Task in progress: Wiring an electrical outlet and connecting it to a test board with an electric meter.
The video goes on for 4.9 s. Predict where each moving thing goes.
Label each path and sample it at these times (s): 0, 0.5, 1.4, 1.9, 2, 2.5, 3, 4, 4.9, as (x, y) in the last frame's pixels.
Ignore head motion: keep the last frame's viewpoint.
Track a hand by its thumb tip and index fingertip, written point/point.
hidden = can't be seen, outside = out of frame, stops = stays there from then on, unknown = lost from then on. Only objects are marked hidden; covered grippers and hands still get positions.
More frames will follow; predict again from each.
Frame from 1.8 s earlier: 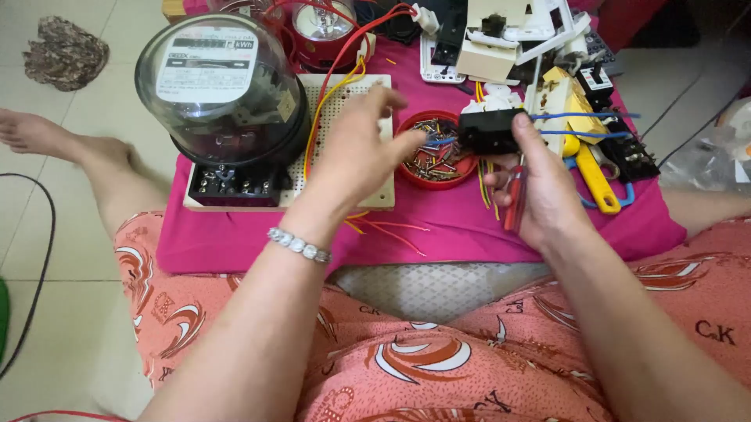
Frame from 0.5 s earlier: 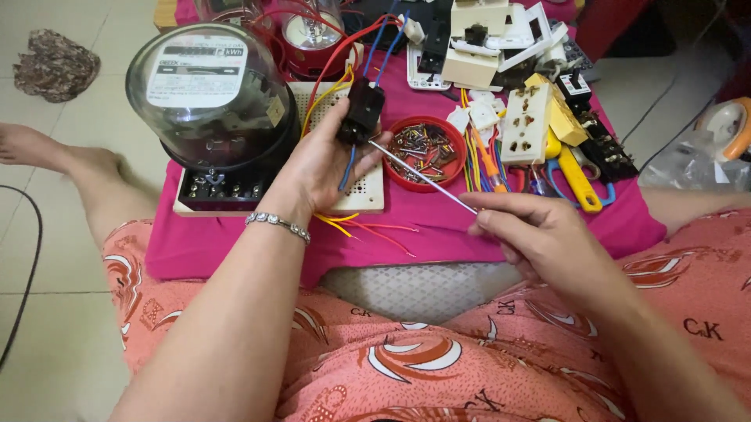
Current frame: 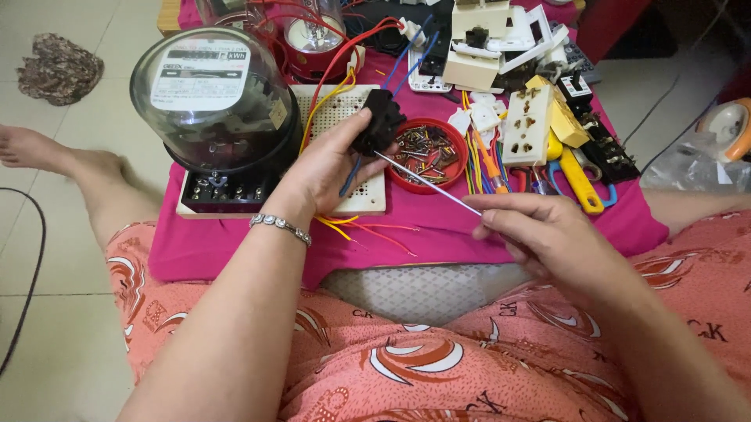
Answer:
black circuit breaker: (378, 122) (387, 129) (374, 118) (384, 123) (386, 123) (385, 122) (382, 123) (358, 96) (350, 107)
long red-handled screwdriver: (467, 206) (468, 212) (453, 183) (470, 189) (470, 190) (466, 181) (469, 173) hidden (508, 127)
short blue wire: (351, 176) (351, 178) (347, 172) (353, 179) (355, 178) (357, 180) (359, 178) (486, 193) (499, 206)
short blue wire: (405, 53) (429, 68) (403, 48) (417, 58) (420, 57) (416, 56) (406, 55) (336, 24) (337, 39)
short blue wire: (415, 63) (436, 82) (413, 58) (427, 67) (429, 66) (425, 66) (417, 64) (348, 21) (354, 38)
left hand: (364, 113)/(384, 118) (379, 127)/(393, 119) (364, 116)/(377, 120) (377, 119)/(378, 109) (381, 116)/(379, 108) (380, 116)/(379, 106) (371, 114)/(376, 110) (346, 88)/(353, 87) (338, 113)/(339, 97)
right hand: (487, 219)/(466, 201) (488, 223)/(463, 213) (483, 212)/(459, 180) (488, 214)/(475, 196) (493, 198)/(478, 200) (487, 184)/(478, 198) (477, 188)/(479, 180) (464, 172)/(474, 176) (521, 155)/(511, 128)

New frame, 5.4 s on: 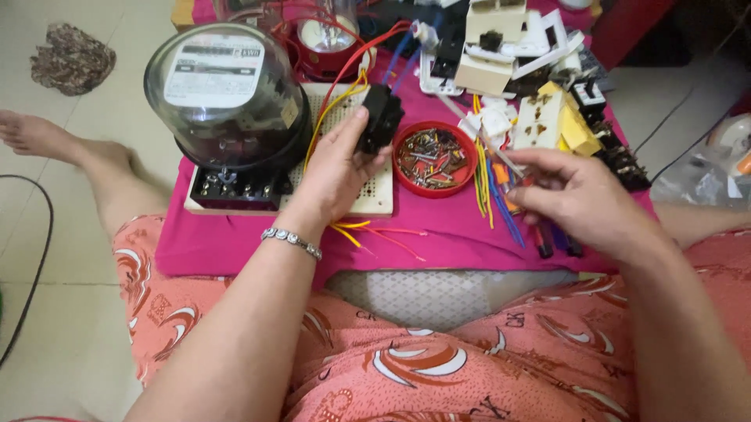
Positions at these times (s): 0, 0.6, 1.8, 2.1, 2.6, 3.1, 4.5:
long red-handled screwdriver: (507, 162) (494, 193) (474, 197) (467, 213) (463, 209) (457, 217) (455, 216)
short blue wire: (398, 53) (421, 58) (426, 62) (434, 62) (426, 48) stops
short blue wire: (412, 61) (431, 69) (433, 78) (440, 76) (434, 62) (432, 63) (431, 67)
left hand: (359, 114)/(378, 115) (357, 112)/(376, 125) (353, 112)/(381, 118) (356, 114)/(382, 105) (359, 113)/(373, 101) (357, 113)/(372, 98) (352, 114)/(376, 106)
right hand: (517, 201)/(502, 157) (512, 216)/(490, 191) (487, 219)/(464, 193) (497, 211)/(481, 217) (478, 217)/(468, 224) (473, 226)/(462, 234) (468, 232)/(456, 211)

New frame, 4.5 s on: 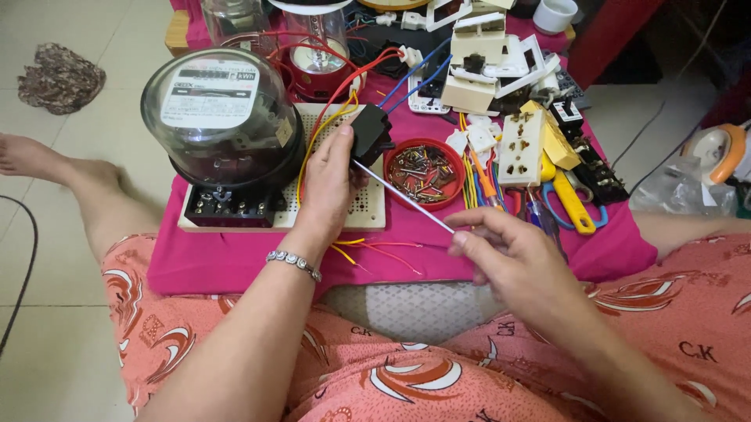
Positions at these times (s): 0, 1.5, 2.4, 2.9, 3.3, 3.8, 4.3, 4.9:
black circuit breaker: (370, 134) (353, 135) stops
short blue wire: (413, 70) (394, 74) (403, 77) (400, 72) (400, 74) (404, 75) stops
short blue wire: (419, 86) (402, 87) (411, 91) (408, 86) (409, 87) (413, 89) stops
left hand: (344, 131)/(367, 123) (320, 124)/(353, 130) (326, 127)/(356, 132) (325, 125)/(355, 130) stops
right hand: (459, 243)/(447, 223) (459, 233)/(444, 213) (450, 228)/(437, 206) (451, 237)/(439, 235) (445, 236)/(440, 227) (447, 228)/(434, 224) (450, 228)/(432, 231) (442, 242)/(437, 228)

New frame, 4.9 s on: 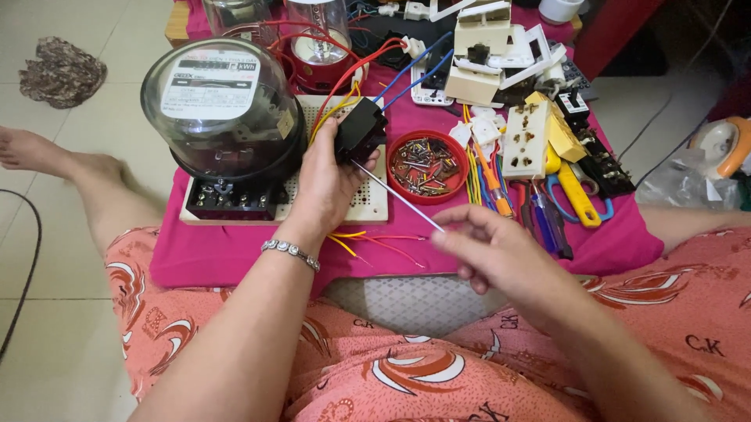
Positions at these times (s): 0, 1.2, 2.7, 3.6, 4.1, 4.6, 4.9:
black circuit breaker: (359, 131) (354, 129) (365, 130) (362, 115) (378, 114) (373, 131) (374, 131)
long red-handled screwdriver: (439, 229) (447, 223) (440, 187) (453, 176) (464, 201) (452, 224) (452, 223)
short blue wire: (411, 66) (391, 68) (422, 188) (365, 194) (350, 200) hidden hidden
short blue wire: (418, 81) (410, 76) (410, 196) (352, 201) (338, 202) hidden hidden
left hand: (331, 116)/(355, 118) (320, 113)/(352, 121) (365, 117)/(372, 122) (372, 150)/(365, 121) (370, 148)/(363, 114) (344, 154)/(353, 129) (352, 154)/(352, 126)
right hand: (445, 237)/(440, 223) (448, 236)/(437, 236) (416, 211)/(420, 201) (437, 197)/(436, 185) (461, 231)/(452, 211) (452, 246)/(443, 226) (453, 246)/(447, 224)

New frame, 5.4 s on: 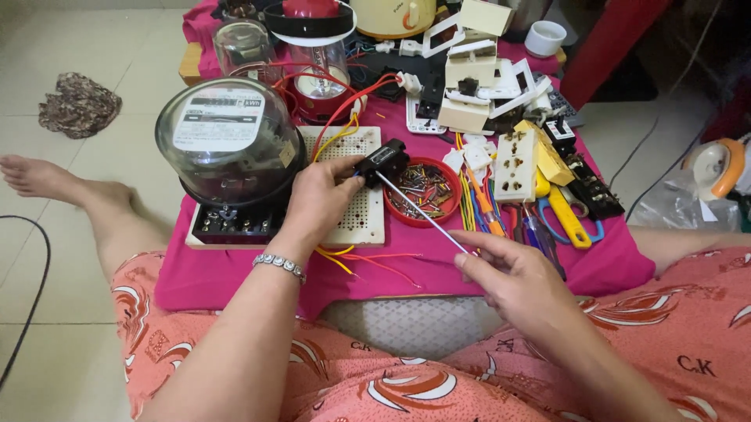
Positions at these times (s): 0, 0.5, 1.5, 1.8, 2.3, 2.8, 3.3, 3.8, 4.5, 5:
left hand: (359, 186)/(363, 162) (360, 187)/(364, 165) (358, 188)/(363, 163) (358, 189)/(364, 162) (381, 192)/(370, 153) (381, 192)/(374, 152) (381, 191)/(374, 154) stops
right hand: (468, 263)/(458, 238) (465, 259)/(457, 239) (462, 245)/(458, 268) (458, 246)/(442, 250) (466, 240)/(457, 258) (464, 239)/(433, 235) (457, 239)/(438, 238) (449, 251)/(432, 224) (454, 255)/(446, 228) (448, 261)/(445, 229)

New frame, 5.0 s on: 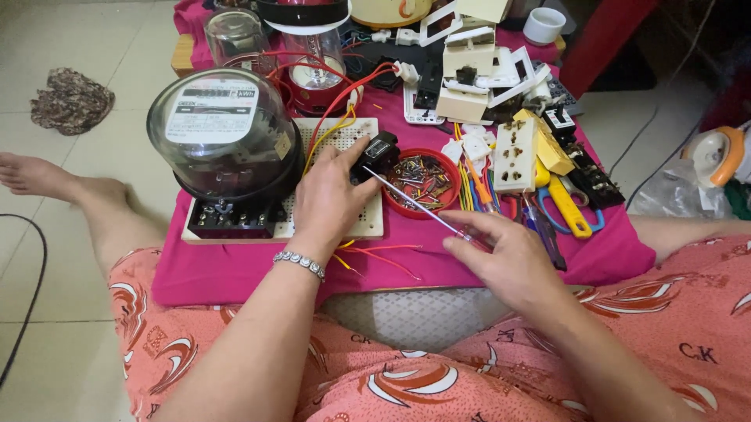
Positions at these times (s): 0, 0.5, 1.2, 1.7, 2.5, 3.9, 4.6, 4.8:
black circuit breaker: (374, 156) (374, 157) (372, 155) (368, 155) (368, 153) (364, 153) (367, 137) (367, 137)
long red-handled screwdriver: (452, 229) (448, 223) (453, 217) (445, 220) (448, 219) (451, 221) (468, 184) (463, 188)
left hand: (383, 179)/(366, 143) (383, 180)/(365, 143) (381, 178)/(362, 138) (373, 182)/(355, 139) (368, 179)/(355, 138) (332, 174)/(345, 157) (403, 152)/(400, 143) (402, 153)/(396, 144)
right hand: (447, 253)/(444, 220) (459, 236)/(447, 221) (459, 238)/(452, 212) (452, 241)/(445, 217) (457, 237)/(450, 212) (463, 237)/(452, 221) (452, 227)/(447, 226) (450, 233)/(451, 232)

